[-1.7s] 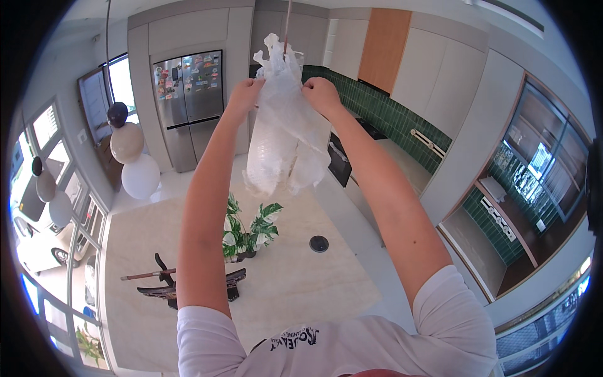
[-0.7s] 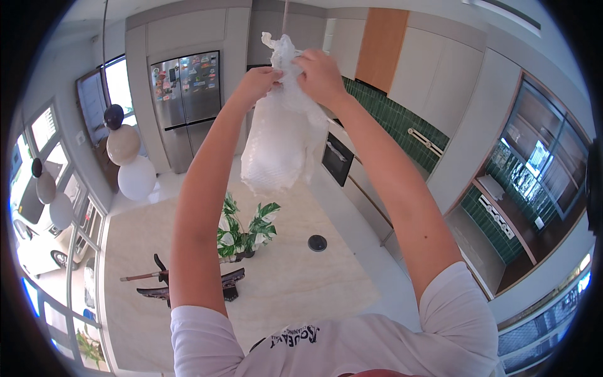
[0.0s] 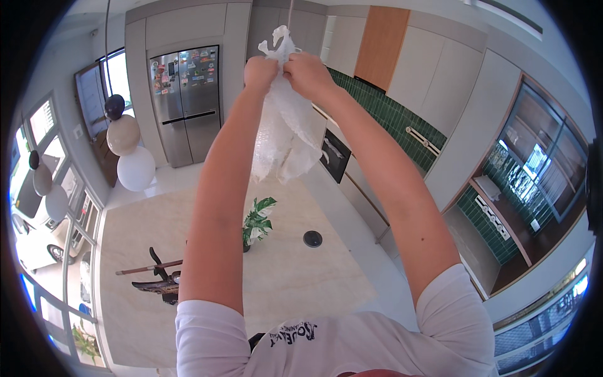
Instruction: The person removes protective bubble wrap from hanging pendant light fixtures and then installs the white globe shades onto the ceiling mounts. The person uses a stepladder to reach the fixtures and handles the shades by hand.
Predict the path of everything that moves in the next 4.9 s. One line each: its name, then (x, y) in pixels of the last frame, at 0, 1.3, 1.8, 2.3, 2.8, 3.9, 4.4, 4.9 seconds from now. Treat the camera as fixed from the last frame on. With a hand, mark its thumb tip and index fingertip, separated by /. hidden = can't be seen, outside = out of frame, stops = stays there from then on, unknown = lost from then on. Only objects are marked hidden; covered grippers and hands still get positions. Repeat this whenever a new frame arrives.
bubble wrap sheet: (285, 123) (282, 125) (283, 127) (287, 123) (287, 124) (286, 123) (289, 122) (294, 132)
three-globe pendant light: (280, 104) (279, 106) (278, 103) (282, 101) (283, 102) (278, 101) (279, 106) (268, 110)
left hand: (274, 63)/(270, 68) (285, 67)/(286, 75) (269, 62)/(269, 68) (266, 52)/(260, 59) (291, 73)/(290, 77) (269, 50)/(261, 51) (248, 53)/(241, 55) (265, 51)/(264, 55)
right hand: (287, 74)/(289, 74) (304, 81)/(301, 81) (292, 89)/(290, 92) (309, 90)/(309, 94) (309, 90)/(311, 86) (302, 93)/(305, 98) (332, 114)/(334, 116) (345, 93)/(346, 97)

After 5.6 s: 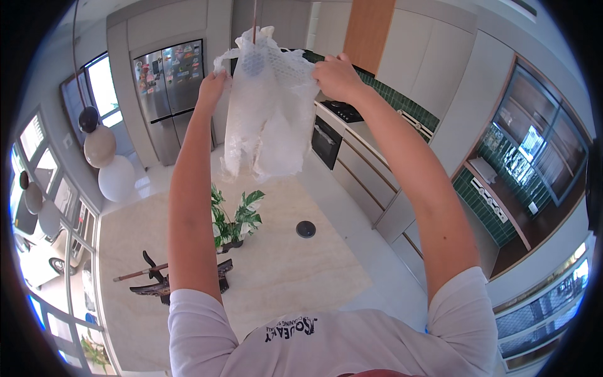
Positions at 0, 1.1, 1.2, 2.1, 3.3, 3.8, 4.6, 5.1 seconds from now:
bubble wrap sheet: (269, 113) (262, 124) (261, 126) (257, 171) (264, 169) (278, 159) (293, 188) (329, 192)
left hand: (224, 70)/(227, 76) (233, 124)/(227, 118) (234, 131)/(227, 125) (303, 150)/(297, 154) (257, 108)/(243, 102) (276, 96)/(262, 83) (261, 82)/(244, 77) (265, 134)/(242, 112)
right hand: (323, 81)/(322, 83) (294, 90)/(289, 90) (294, 93)/(291, 93) (257, 118)/(280, 104) (265, 97)/(283, 94) (282, 89)/(291, 90) (310, 110)/(316, 114) (364, 171)/(359, 176)

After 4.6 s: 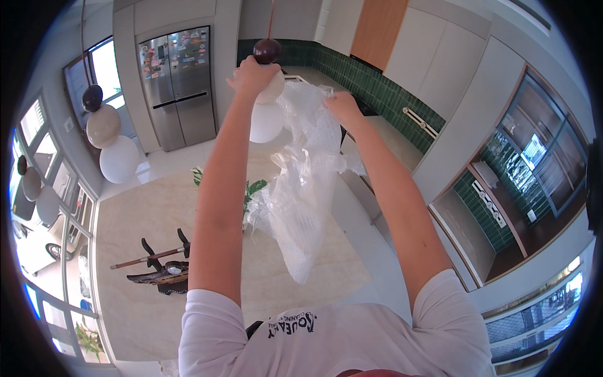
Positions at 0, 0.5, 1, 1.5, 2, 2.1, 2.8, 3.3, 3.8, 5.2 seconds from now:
bubble wrap sheet: (301, 179) (340, 186) (357, 237) (319, 283) (285, 310) (283, 312) (273, 319) (273, 318) (275, 321) (245, 326)
left hand: (276, 69)/(258, 63) (280, 122)/(256, 98) (330, 282)/(328, 249) (329, 304)/(337, 289) (297, 306)/(291, 296) (294, 305)/(286, 295) (284, 310)/(275, 304) (274, 311)/(264, 304) (272, 318)/(267, 309) (248, 323)/(240, 322)
right hand: (324, 101)/(329, 106) (376, 167)/(371, 171) (389, 248)/(381, 248) (364, 292)/(366, 294) (393, 335)/(395, 340) (386, 343)/(387, 349) (379, 352)/(375, 358) (380, 355)/(374, 360) (384, 353)/(377, 357) (386, 331)/(385, 331)

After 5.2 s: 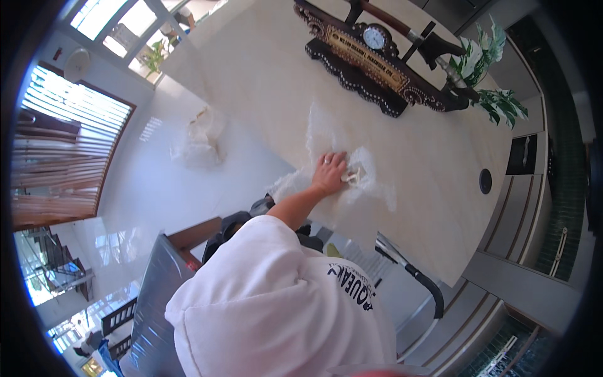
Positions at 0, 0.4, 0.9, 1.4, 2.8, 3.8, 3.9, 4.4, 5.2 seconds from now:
bubble wrap sheet: (341, 174) (348, 174) (258, 101) (143, 80) hidden hidden hidden hidden (199, 111)
small dark cutter blade: hidden hidden hidden (277, 97) (189, 184) (234, 184) (257, 172) (294, 117) (294, 116)
left hand: (348, 177)/(343, 165) (356, 186)/(355, 172) (282, 130)/(281, 116) (139, 79)/(136, 71) (215, 107)/(215, 105) (209, 154)/(215, 161) (220, 134)/(229, 139) (231, 75)/(240, 73) (165, 142)/(174, 137)
right hand: (409, 343)/(405, 340) (420, 349)/(423, 347) (430, 261)/(445, 256) (277, 103)/(283, 90) (188, 187)/(193, 185) (236, 188)/(239, 184) (254, 173)/(259, 169) (291, 118)/(294, 114) (297, 114)/(298, 111)

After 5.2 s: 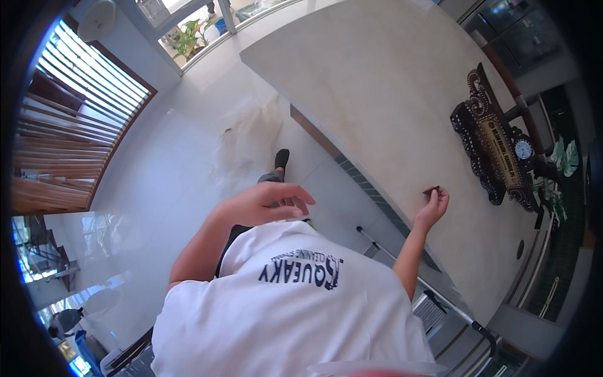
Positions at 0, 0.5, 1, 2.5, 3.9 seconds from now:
small dark cutter blade: (431, 190) (434, 203) (433, 198) (391, 139) (334, 72)
left hand: (295, 212)/(305, 202) (229, 81)/(237, 81) (299, 72)/(306, 77) (392, 149)/(387, 144) (333, 75)/(327, 74)
right hand: (435, 191)/(437, 187) (441, 201)/(443, 199) (438, 199)/(439, 198) (461, 275)/(462, 272) (377, 295)/(378, 283)

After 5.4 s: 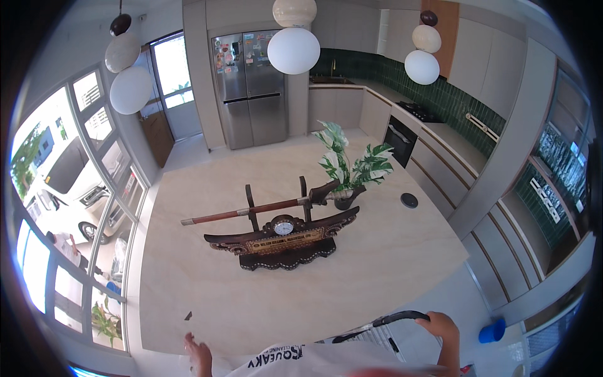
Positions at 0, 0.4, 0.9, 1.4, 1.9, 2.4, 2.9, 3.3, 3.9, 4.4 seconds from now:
three-globe pendant light: (295, 12) (295, 12) (296, 10) (302, 10) (306, 9) (308, 8) stops
left hand: (201, 341)/(190, 333) (226, 182)/(205, 155) (292, 5)/(254, 9) (310, 7)/(285, 7) (318, 5)/(283, 5) (322, 6)/(279, 4) (324, 10)/(279, 7) (325, 10)/(279, 6) stops
right hand: (417, 320)/(425, 321) (386, 164)/(382, 124) (302, 32)/(329, 9) (301, 25)/(318, 6) (308, 25)/(321, 8) unknown

